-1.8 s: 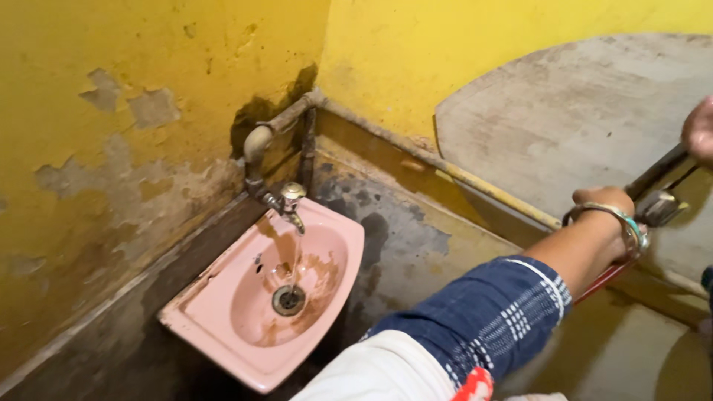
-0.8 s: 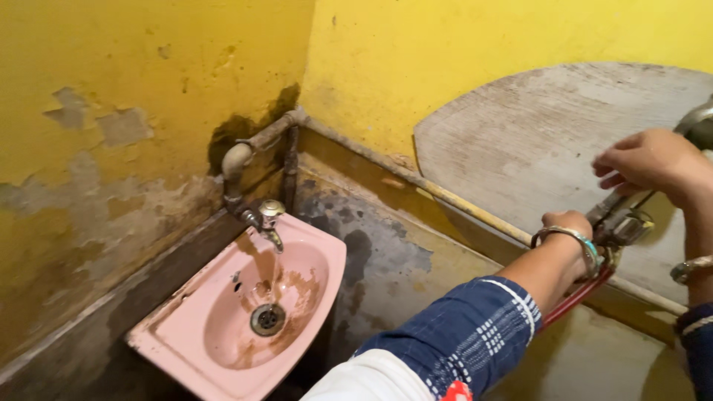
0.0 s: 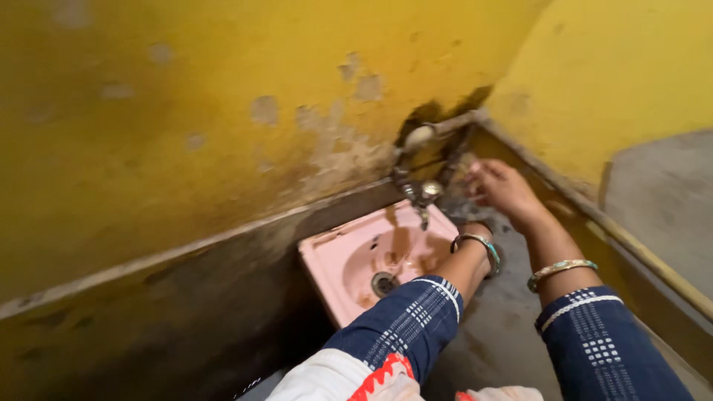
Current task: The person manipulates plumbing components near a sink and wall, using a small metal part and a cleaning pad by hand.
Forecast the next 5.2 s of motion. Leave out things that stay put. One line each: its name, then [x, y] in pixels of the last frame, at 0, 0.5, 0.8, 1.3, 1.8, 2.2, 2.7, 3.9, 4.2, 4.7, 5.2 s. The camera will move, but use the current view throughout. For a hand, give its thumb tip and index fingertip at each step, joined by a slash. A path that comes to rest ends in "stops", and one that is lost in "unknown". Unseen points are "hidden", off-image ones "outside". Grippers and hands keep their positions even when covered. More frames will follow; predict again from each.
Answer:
round metal tap knob: [431, 190] [431, 181] [422, 181] [406, 181] [430, 185] stops
dark scouring pad: hidden hidden hidden hidden hidden hidden [437, 253] [387, 251] [385, 232] [385, 222] [383, 223]
left hand: [482, 228]/[494, 230] [397, 260]/[412, 248] [400, 227]/[414, 233] [398, 219]/[410, 230] [404, 206]/[406, 226] [430, 205]/[425, 233] [405, 218]/[403, 213] [417, 216]/[408, 196] [424, 207]/[411, 183] [421, 223]/[407, 202] [422, 219]/[406, 211]
right hand: [474, 167]/[467, 171] [408, 179]/[417, 177] [405, 173]/[418, 184] [394, 187]/[405, 183] [447, 181]/[440, 184] [428, 241]/[423, 235] [442, 244]/[439, 243] [409, 236]/[401, 234] [405, 233]/[395, 232] [407, 226]/[398, 225] [417, 221]/[399, 220]

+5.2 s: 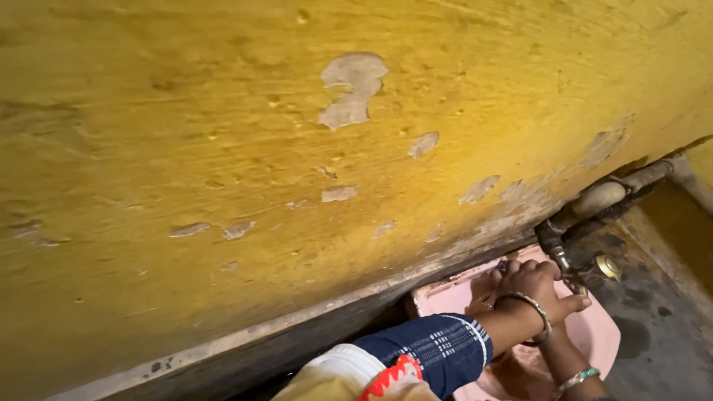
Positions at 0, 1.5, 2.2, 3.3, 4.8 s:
dark scouring pad: [502, 268] [567, 353] [560, 374] [579, 334] hidden
left hand: [588, 307]/[557, 279] outside/[547, 326] outside/[536, 325] [582, 306]/[555, 304] [584, 317]/[573, 291]
right hand: [553, 283]/[523, 270] [575, 368]/[571, 363] [564, 381]/[558, 377] [581, 315]/[572, 311] [650, 263]/[644, 257]

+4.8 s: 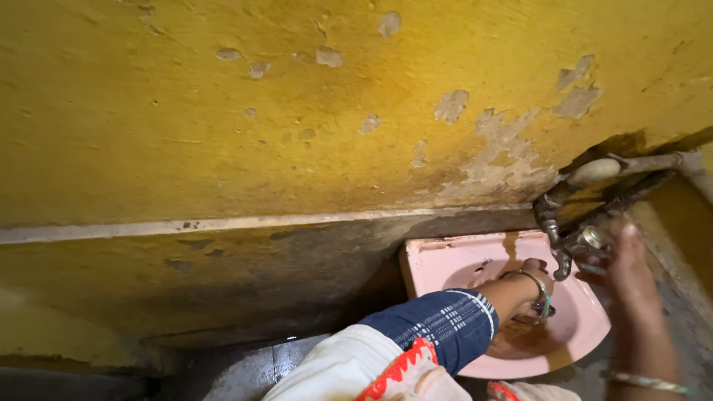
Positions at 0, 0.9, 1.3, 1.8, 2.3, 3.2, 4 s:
dark scouring pad: hidden hidden hidden hidden hidden [549, 297] [544, 336]
left hand: [549, 287]/[545, 267] [535, 278]/[531, 266] [541, 282]/[535, 274] [545, 281]/[538, 277] [547, 288]/[530, 278] [560, 312]/[525, 267] [545, 369]/[524, 304]
right hand: [608, 235]/[606, 234] [554, 284]/[539, 279] [604, 243]/[615, 223] [568, 248]/[593, 230] [559, 224]/[572, 227] [549, 299]/[540, 287] [547, 344]/[538, 334]

